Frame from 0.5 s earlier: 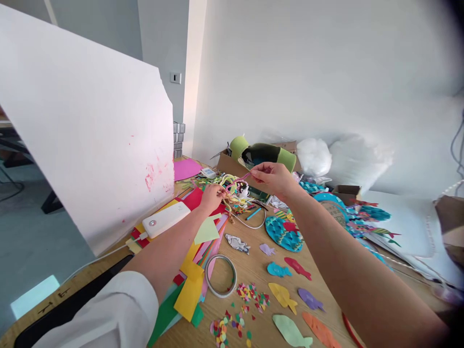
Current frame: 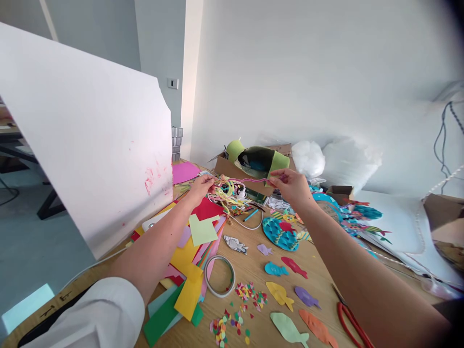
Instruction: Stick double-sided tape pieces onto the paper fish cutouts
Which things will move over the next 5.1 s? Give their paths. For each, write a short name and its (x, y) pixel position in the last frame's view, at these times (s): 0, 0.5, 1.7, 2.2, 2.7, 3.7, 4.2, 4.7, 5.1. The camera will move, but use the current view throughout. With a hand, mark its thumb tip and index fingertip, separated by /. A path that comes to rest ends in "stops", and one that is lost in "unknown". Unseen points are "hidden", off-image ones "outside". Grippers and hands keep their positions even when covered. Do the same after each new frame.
magenta pipe cleaner: (248, 180) (263, 193) (305, 259) (354, 256) (238, 246) (201, 235) (216, 216) (211, 209) (208, 205)
light pink pipe cleaner: hidden hidden hidden hidden hidden hidden (213, 191) (211, 200) (226, 206)
tangled bundle of yellow cords and pipe cleaners: (228, 192) (229, 200) (229, 200) (229, 200) (229, 200) (212, 188) (204, 185) stops
left hand: (218, 179)/(217, 181) (232, 198)/(231, 190) (191, 197)/(195, 197) (206, 189)/(203, 187) (206, 201)/(211, 212) (188, 200)/(193, 203) (206, 193)/(213, 193) unknown
right hand: (269, 178)/(270, 176) (294, 185)/(297, 185) (376, 153)/(337, 170) outside/(416, 167) (272, 204)/(255, 212) (220, 178)/(223, 177) (214, 189)/(214, 191) (220, 203)/(218, 207) (244, 205)/(243, 210)

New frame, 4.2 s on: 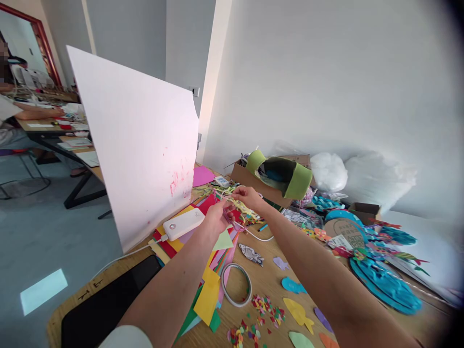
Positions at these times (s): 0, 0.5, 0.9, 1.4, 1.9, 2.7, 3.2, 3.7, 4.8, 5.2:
magenta pipe cleaner: (233, 223) (228, 216) (225, 211) (233, 220) (225, 235) (214, 229) (206, 225) (206, 225) (205, 219) (210, 210)
light pink pipe cleaner: (231, 198) (229, 207) (245, 214) (240, 221) (230, 241) (230, 255) (220, 245) (220, 246) (219, 247) (218, 218)
yellow pipe cleaner: hidden hidden hidden hidden hidden hidden hidden hidden (241, 176) (221, 197)
right hand: (232, 197)/(231, 198) (238, 211)/(235, 215) (264, 216)/(263, 220) (278, 227)/(271, 229) (234, 256)/(239, 269) (253, 214)/(252, 222) (237, 203)/(241, 200) (232, 202)/(234, 198) (245, 182)/(243, 182) (232, 210)/(231, 213)

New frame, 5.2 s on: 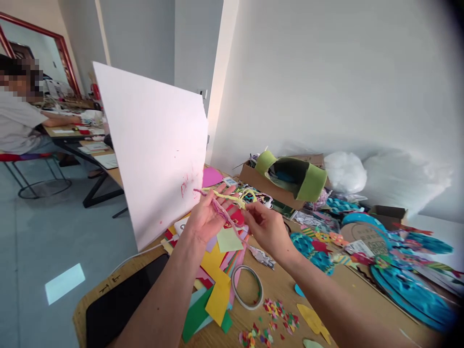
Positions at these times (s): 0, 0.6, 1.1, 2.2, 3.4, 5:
magenta pipe cleaner: (220, 211) (223, 214) (209, 228) (210, 242) (207, 244) hidden
light pink pipe cleaner: (228, 219) (228, 218) (218, 238) (225, 270) (222, 271) hidden
yellow pipe cleaner: (232, 198) (227, 211) (215, 231) (231, 255) (227, 254) hidden
left hand: (215, 189)/(225, 182) (207, 187)/(209, 190) (184, 177)/(184, 196) (193, 179)/(187, 197) (187, 176)/(181, 195) unknown
right hand: (243, 212)/(242, 215) (233, 233)/(243, 246) (243, 270)/(250, 294) (260, 188)/(259, 192) (243, 201)/(241, 205) outside

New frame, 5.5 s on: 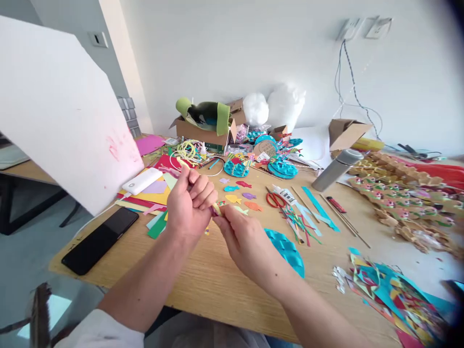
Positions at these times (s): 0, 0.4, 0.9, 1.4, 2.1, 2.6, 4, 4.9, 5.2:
magenta pipe cleaner: (214, 210) (207, 240) (222, 261) (225, 231) (206, 263) (204, 262) (151, 204) (136, 264) (136, 264)
light pink pipe cleaner: (216, 212) (213, 243) (225, 262) (237, 219) (214, 266) (216, 271) (266, 278) (253, 259) (253, 273)
yellow pipe cleaner: (216, 207) (209, 237) (217, 250) (232, 224) (201, 251) (201, 251) (155, 206) (154, 251) (154, 251)
short brown twisted pipe cleaner: (233, 225) (241, 235) stops
left hand: (187, 165)/(190, 183) (179, 192)/(178, 207) (189, 204)/(186, 215) (204, 245)/(216, 242) (195, 235)/(200, 234) (194, 231)/(202, 231) (166, 226)/(163, 221) (208, 249)/(211, 241) (212, 251)/(213, 247)
right hand: (215, 221)/(214, 223) (232, 263)/(233, 285) (253, 292)/(251, 317) (253, 285)/(248, 306) (248, 309)/(242, 328) (261, 300)/(252, 325) (266, 271)/(265, 274) (255, 262)/(252, 260) (268, 259)/(261, 263)

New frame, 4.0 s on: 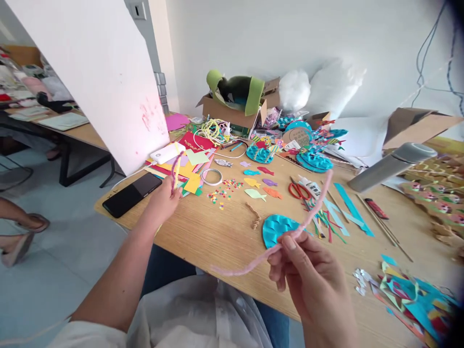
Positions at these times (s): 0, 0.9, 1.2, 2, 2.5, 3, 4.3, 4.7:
magenta pipe cleaner: (174, 169) (158, 218) stops
light pink pipe cleaner: (279, 247) (266, 233) (264, 245) (241, 273) (237, 284) (242, 298) (241, 230) (245, 229)
yellow pipe cleaner: (178, 172) (173, 210) stops
left hand: (185, 191)/(183, 187) (222, 216)/(225, 210) (225, 219)/(227, 216) (250, 230)/(243, 230) (256, 242)/(254, 242) (258, 249)/(256, 252) (230, 201)/(224, 200) (235, 203)/(230, 205)
right hand: (281, 240)/(278, 245) (268, 235)/(265, 235) (283, 235)/(274, 239) (246, 255)/(238, 274) (257, 242)/(254, 241) (258, 241)/(254, 245) (256, 252)/(254, 259) (259, 251)/(257, 255)

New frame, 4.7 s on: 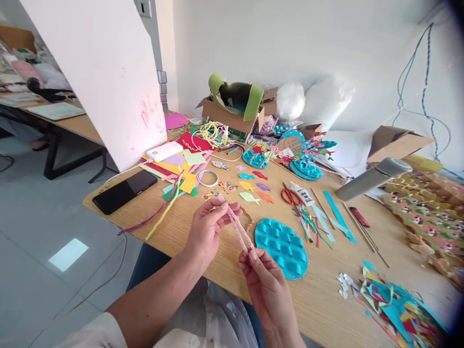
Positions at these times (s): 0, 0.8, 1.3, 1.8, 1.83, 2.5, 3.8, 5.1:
light pink pipe cleaner: (240, 230) (257, 242) (266, 266) (255, 245) (255, 244) (248, 240) (253, 246) (246, 289)
left hand: (232, 204)/(226, 206) (243, 218)/(236, 216) (259, 238)/(255, 237) (257, 236)/(254, 235) (257, 236)/(254, 235) (252, 228)/(245, 227) (262, 240)/(262, 249) (266, 262)/(268, 275)
right hand: (252, 252)/(250, 257) (275, 252)/(251, 246) (265, 245)/(248, 260) (252, 247)/(243, 252) (251, 247)/(243, 254) (254, 245)/(245, 262) (255, 255)/(244, 274) (259, 238)/(259, 255)

